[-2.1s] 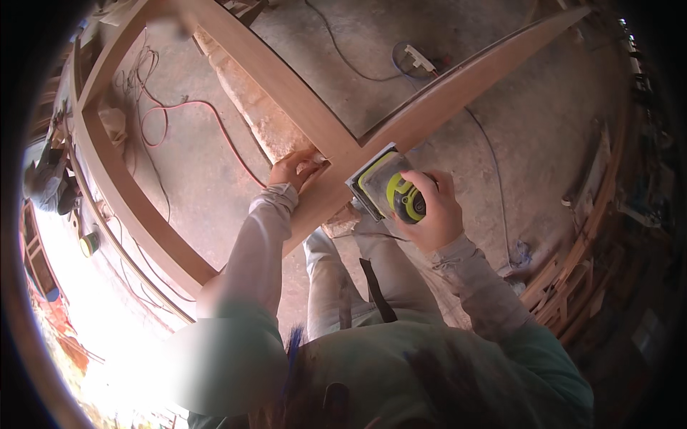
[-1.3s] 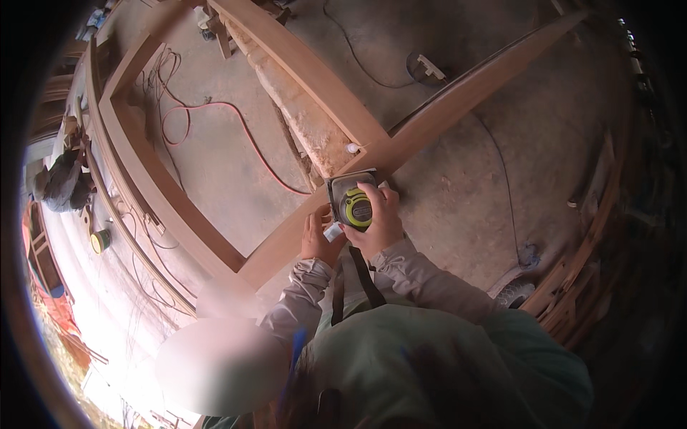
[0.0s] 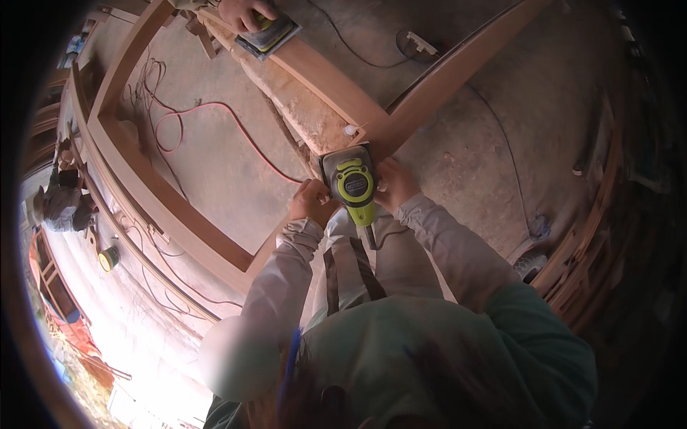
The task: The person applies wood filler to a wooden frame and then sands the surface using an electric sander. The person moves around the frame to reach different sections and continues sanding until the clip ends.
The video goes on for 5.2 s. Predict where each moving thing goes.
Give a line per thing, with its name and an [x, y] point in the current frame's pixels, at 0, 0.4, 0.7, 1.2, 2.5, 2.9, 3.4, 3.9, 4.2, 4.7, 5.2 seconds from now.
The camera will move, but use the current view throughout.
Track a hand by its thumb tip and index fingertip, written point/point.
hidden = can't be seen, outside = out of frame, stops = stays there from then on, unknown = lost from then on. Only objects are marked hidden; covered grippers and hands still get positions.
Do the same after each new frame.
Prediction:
green and grey electric sander: [352, 180] [353, 182] [354, 181] [357, 183] [360, 179] [366, 182] [407, 159] [400, 130] [401, 128] [410, 131] [410, 131]
dark blue sandpaper sheet: hidden hidden hidden hidden hidden hidden [277, 196] [269, 242] [266, 241] [283, 268] [312, 298]
left hand: [337, 204]/[324, 195] [341, 204]/[329, 204] [326, 161]/[320, 182] [334, 160]/[330, 174] [333, 170]/[329, 178] [330, 173]/[326, 183] [249, 204]/[254, 215] [248, 248]/[252, 259] [247, 249]/[250, 260] [277, 285]/[274, 288] [306, 310]/[300, 310]
right hand: [372, 193]/[376, 178] [371, 193]/[378, 188] [364, 154]/[375, 169] [353, 149]/[365, 162] [372, 200]/[376, 155] [381, 202]/[386, 158] [428, 174]/[446, 130] [410, 136]/[428, 100] [408, 126]/[428, 95] [422, 114]/[454, 92] [487, 247]/[490, 246]

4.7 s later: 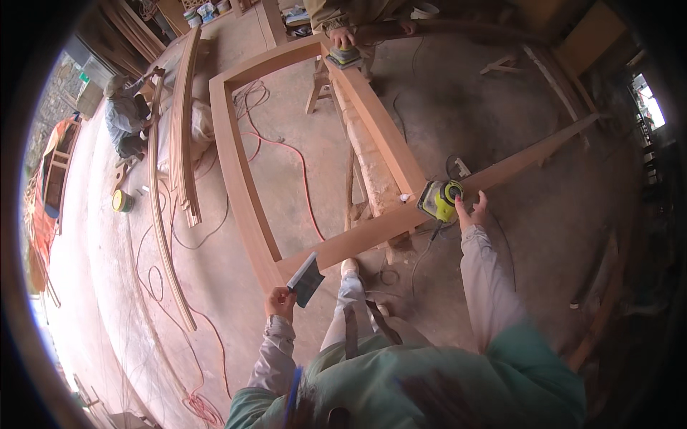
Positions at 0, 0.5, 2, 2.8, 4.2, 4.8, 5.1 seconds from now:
dark blue sandpaper sheet: [306, 280] [317, 318] [140, 272] [170, 115] [245, 36] outside outside
left hand: [293, 292]/[288, 293] [305, 326]/[299, 324] [132, 274]/[131, 277] [164, 110]/[164, 114] [206, 41]/[208, 42] [242, 10]/[244, 11] outside
right hand: [456, 200]/[480, 192] [479, 342]/[481, 343] [276, 236]/[281, 231] [210, 133]/[219, 130] [243, 37]/[244, 42] outside outside

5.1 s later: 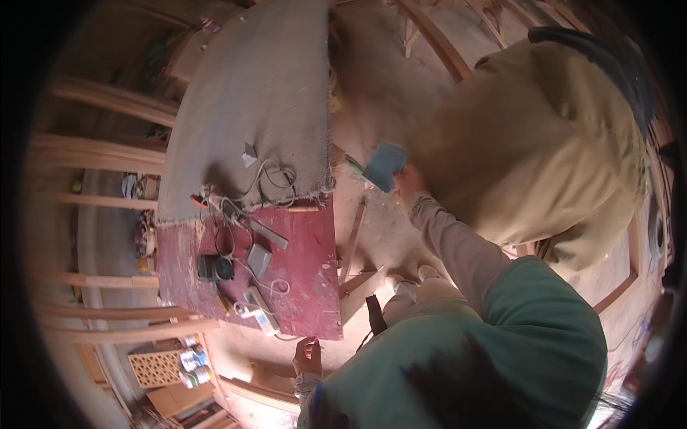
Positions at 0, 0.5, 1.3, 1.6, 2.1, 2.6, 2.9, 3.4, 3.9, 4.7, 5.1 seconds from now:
dark blue sandpaper sheet: [384, 166] [376, 136] [353, 93] hidden hidden hidden hidden hidden hidden hidden hidden
left hand: [315, 339]/[311, 336] [279, 192]/[272, 182] [321, 129]/[305, 121] [322, 134]/[305, 124] [324, 133]/[311, 119] [299, 250]/[277, 226] [335, 390]/[326, 390] [413, 387]/[410, 387] [385, 408]/[389, 408] [261, 402]/[261, 401] [232, 393]/[234, 393]
right hand: [389, 173]/[391, 176] [381, 143]/[388, 142] [346, 98]/[353, 95] [331, 104]/[335, 100] [363, 186]/[368, 188] [354, 176]/[357, 169] [392, 214]/[387, 204] [357, 255]/[348, 253] [313, 336]/[308, 332] [263, 342]/[267, 331] [190, 312]/[190, 308]

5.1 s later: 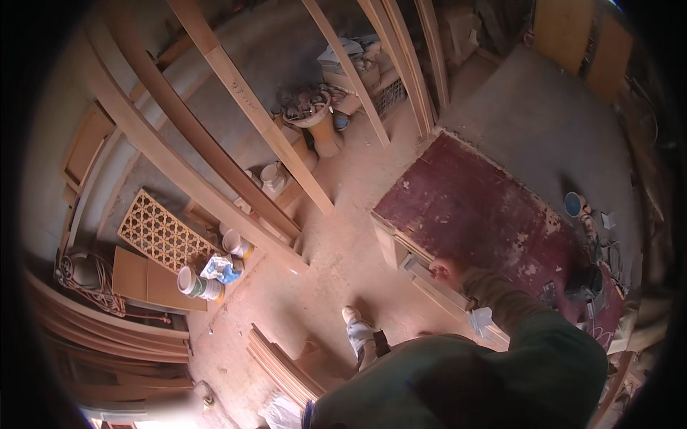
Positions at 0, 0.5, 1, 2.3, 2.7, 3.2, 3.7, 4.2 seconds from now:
large grey carpet mat: [547, 123] [547, 123] [547, 123] [547, 123] [547, 123] [528, 128] [545, 120] [533, 113]
left hand: [317, 391]/[314, 390] [249, 254]/[250, 254] [296, 149]/[299, 147] [384, 95]/[386, 96] [399, 97]/[402, 99] [390, 97]/[392, 99] [412, 104]/[413, 106] [472, 118]/[465, 127]
right hand: [432, 278]/[432, 272] [392, 234]/[396, 234] [363, 160]/[368, 159] [445, 144]/[447, 138] [444, 140]/[459, 129] [475, 124]/[479, 119] [513, 96]/[520, 95] [503, 85]/[507, 85]

